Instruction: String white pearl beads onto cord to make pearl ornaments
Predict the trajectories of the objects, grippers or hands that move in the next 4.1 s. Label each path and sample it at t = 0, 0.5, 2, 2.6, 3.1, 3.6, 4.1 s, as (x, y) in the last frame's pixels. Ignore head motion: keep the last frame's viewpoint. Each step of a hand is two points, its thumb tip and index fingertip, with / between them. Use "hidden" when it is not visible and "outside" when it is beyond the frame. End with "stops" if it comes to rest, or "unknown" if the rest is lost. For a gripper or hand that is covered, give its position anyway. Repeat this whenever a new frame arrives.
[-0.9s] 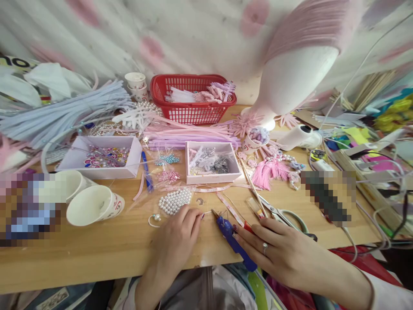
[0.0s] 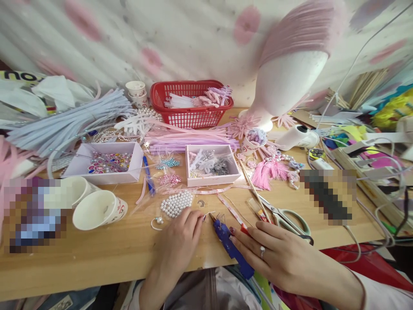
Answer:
blue hot glue gun: (231, 246) (231, 242) (235, 244) (237, 248) (237, 245) (234, 244) (262, 239)
right hand: (249, 252)/(234, 239) (247, 249)/(234, 237) (252, 252)/(237, 239) (257, 255)/(239, 241) (254, 250)/(239, 239) (248, 248)/(238, 238) (286, 238)/(263, 223)

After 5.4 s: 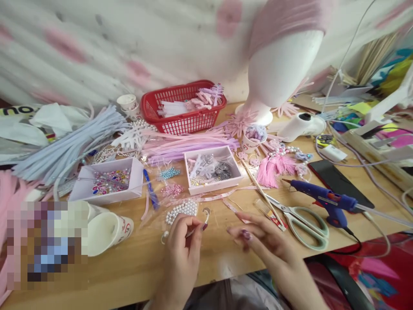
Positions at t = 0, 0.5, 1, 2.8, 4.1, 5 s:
thin pale pink cord with a pearl end: (204, 223) (217, 220) (228, 229) (233, 213) (221, 218) (224, 217)
left hand: (198, 222)/(200, 229) (207, 228)/(213, 236) (218, 232)/(225, 242) (222, 218)/(227, 229) (213, 221)/(219, 221) (225, 213)/(222, 218)
right hand: (250, 234)/(241, 219) (232, 215)/(229, 200) (252, 225)/(241, 213) (249, 197)/(259, 202) (227, 214)/(219, 210) (222, 218)/(220, 223)

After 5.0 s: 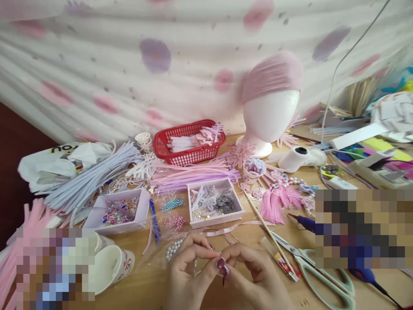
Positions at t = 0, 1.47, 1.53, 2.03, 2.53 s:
thin pale pink cord with a pearl end: (221, 260) (231, 259) (230, 261) (223, 272) (212, 281)
left hand: (221, 255)/(219, 260) (201, 206)/(200, 215) (200, 205)/(199, 215) (201, 198)/(201, 198) (203, 198)/(204, 201)
right hand: (220, 261)/(218, 267) (242, 239)/(241, 238) (242, 240)/(242, 238) (234, 241)/(238, 241) (227, 251)/(233, 247)

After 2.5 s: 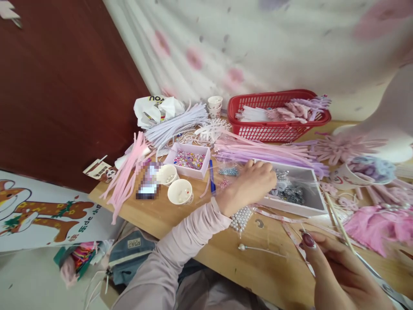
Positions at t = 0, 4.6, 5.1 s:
thin pale pink cord with a pearl end: (268, 251) (305, 232) hidden
tiny metal bead cap: hidden (251, 256) (285, 197)
left hand: (270, 179)/(268, 182) (251, 255)/(226, 245) (288, 193)/(279, 192)

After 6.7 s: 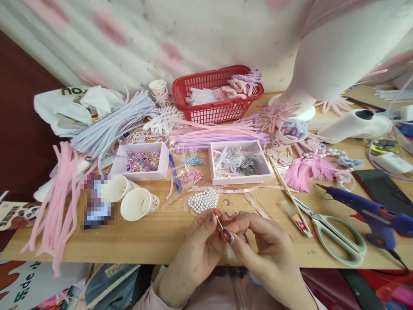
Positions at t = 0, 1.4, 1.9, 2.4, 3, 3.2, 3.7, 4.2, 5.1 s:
thin pale pink cord with a pearl end: (221, 226) (221, 229) (213, 232) (214, 233) (237, 244) (242, 249) (246, 244) (253, 237) (246, 229)
tiny metal bead cap: (216, 216) (217, 224) (211, 216) (207, 216) (245, 212) (247, 215) (244, 206) hidden hidden
left hand: (216, 215)/(217, 215) (216, 227)/(219, 223) (206, 218)/(208, 214) (211, 218)/(206, 217) (246, 214)/(240, 212) (251, 216)/(243, 214) (251, 207)/(242, 205) (249, 178)/(245, 190) (60, 159)/(60, 169)

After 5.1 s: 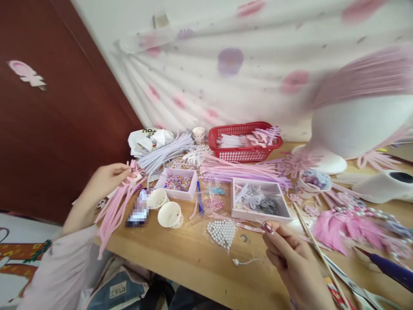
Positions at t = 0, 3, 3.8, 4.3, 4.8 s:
thin pale pink cord with a pearl end: (257, 258) (248, 253) (306, 252) (303, 247) (298, 242)
small clear bag of white pearls: hidden (128, 184) (267, 264) (254, 265) (259, 273)
left hand: (139, 171)/(136, 177) (127, 192)/(128, 190) (255, 260)/(253, 239) (245, 245)/(257, 241) (255, 248)/(256, 254)
right hand: (265, 227)/(264, 234) (253, 226)/(255, 229) (285, 230)/(278, 234) (261, 236)/(256, 239) (258, 228)/(257, 234)

